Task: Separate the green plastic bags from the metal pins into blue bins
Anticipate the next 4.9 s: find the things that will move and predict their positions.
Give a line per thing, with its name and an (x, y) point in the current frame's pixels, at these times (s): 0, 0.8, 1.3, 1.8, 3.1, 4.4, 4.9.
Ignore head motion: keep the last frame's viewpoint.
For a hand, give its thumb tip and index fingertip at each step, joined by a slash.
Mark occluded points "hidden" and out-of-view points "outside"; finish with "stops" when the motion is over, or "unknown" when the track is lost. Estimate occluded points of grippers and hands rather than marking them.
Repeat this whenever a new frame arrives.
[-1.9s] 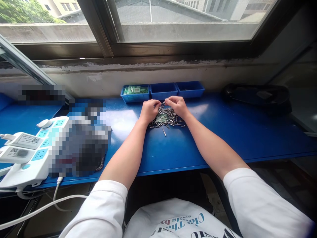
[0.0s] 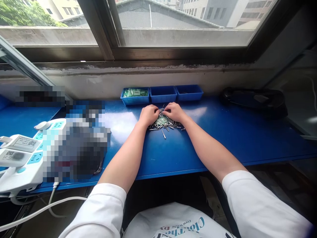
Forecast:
silver metal pin: hidden (163, 107) (162, 106) (170, 97) hidden hidden hidden
left hand: (159, 111)/(160, 112) (162, 109)/(163, 109) (158, 107)/(160, 109) (156, 105)/(156, 103) (160, 111)/(161, 111) (161, 107)/(162, 107) (160, 107)/(161, 108)
right hand: (163, 112)/(164, 113) (162, 103)/(166, 111) (165, 102)/(165, 107) (171, 100)/(169, 98) (163, 112)/(164, 113) (167, 101)/(169, 110) (170, 97)/(164, 107)

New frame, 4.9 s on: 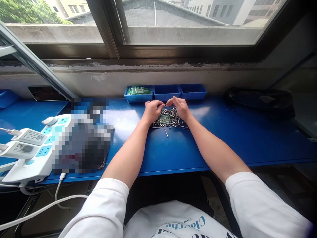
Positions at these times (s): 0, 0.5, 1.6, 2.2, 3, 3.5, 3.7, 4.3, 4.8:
silver metal pin: (165, 105) (181, 91) hidden hidden hidden hidden hidden hidden hidden
silver metal pin: hidden hidden hidden hidden (167, 106) (166, 104) (165, 104) (186, 89) hidden
left hand: (164, 105)/(164, 107) (159, 105)/(159, 105) (160, 108)/(161, 108) (161, 108)/(161, 109) (166, 108)/(166, 107) (163, 105)/(165, 105) (164, 105)/(165, 105) (160, 105)/(160, 102) (160, 107)/(160, 105)
right hand: (174, 96)/(167, 106) (177, 98)/(179, 92) (182, 101)/(189, 90) (166, 111)/(166, 108) (167, 101)/(169, 104) (166, 104)/(169, 104) (166, 103)/(169, 104) (186, 95)/(186, 90) (184, 100)/(186, 90)

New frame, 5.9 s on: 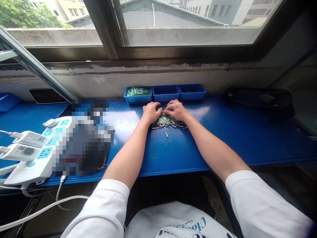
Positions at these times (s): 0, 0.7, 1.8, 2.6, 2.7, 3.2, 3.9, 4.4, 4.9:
right hand: (164, 111)/(165, 112) (166, 100)/(169, 103) (166, 104)/(165, 103) (172, 104)/(173, 91) (173, 103)/(174, 91) (174, 102)/(174, 92) (175, 102)/(173, 98) (167, 111)/(168, 112) (165, 109)/(168, 104)

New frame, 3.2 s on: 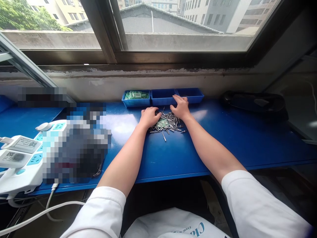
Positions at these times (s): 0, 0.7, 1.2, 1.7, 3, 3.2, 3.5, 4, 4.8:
silver metal pin: hidden hidden hidden (164, 110) (170, 100) (182, 93) (187, 92) hidden hidden
left hand: (161, 113)/(160, 110) (161, 113)/(160, 111) (160, 113)/(162, 113) (165, 114)/(165, 109) (158, 106)/(159, 108) (156, 107)/(156, 108) (157, 111)/(157, 111) (158, 112)/(158, 112) (159, 113)/(159, 112)
right hand: (172, 106)/(172, 96) (173, 106)/(171, 102) (165, 114)/(166, 115) (163, 112)/(166, 108) (173, 103)/(171, 101) (181, 102)/(181, 94) (182, 104)/(186, 94) (177, 104)/(180, 96) (164, 116)/(167, 116)

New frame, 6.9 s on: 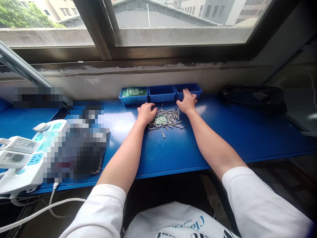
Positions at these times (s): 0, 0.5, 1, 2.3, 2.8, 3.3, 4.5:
silver metal pin: hidden hidden (162, 110) (169, 97) hidden hidden hidden
right hand: (177, 100)/(182, 90) (162, 113)/(161, 109) (163, 111)/(163, 113) (168, 99)/(167, 98) (177, 100)/(181, 90) (163, 110)/(163, 105) (164, 105)/(165, 105)

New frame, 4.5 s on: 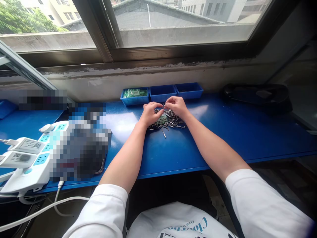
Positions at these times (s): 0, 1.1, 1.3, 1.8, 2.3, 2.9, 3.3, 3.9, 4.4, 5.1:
silver metal pin: (164, 106) (163, 104) (168, 98) (186, 86) hidden hidden hidden hidden hidden hidden
silver metal pin: hidden hidden hidden hidden hidden hidden (162, 107) (163, 106) (162, 105) (172, 94)
left hand: (163, 110)/(163, 108) (160, 105)/(160, 110) (158, 104)/(158, 106) (156, 108)/(157, 109) (157, 110)/(158, 110) (158, 110)/(158, 110) (159, 110)/(160, 109) (162, 108)/(163, 108) (158, 105)/(160, 110) (154, 102)/(155, 105)
right hand: (165, 105)/(166, 105) (166, 102)/(165, 104) (170, 99)/(168, 99) (178, 97)/(183, 89) (165, 108)/(167, 105) (162, 112)/(163, 114) (163, 108)/(164, 110) (162, 100)/(166, 104) (160, 102)/(166, 110) (172, 100)/(171, 95)

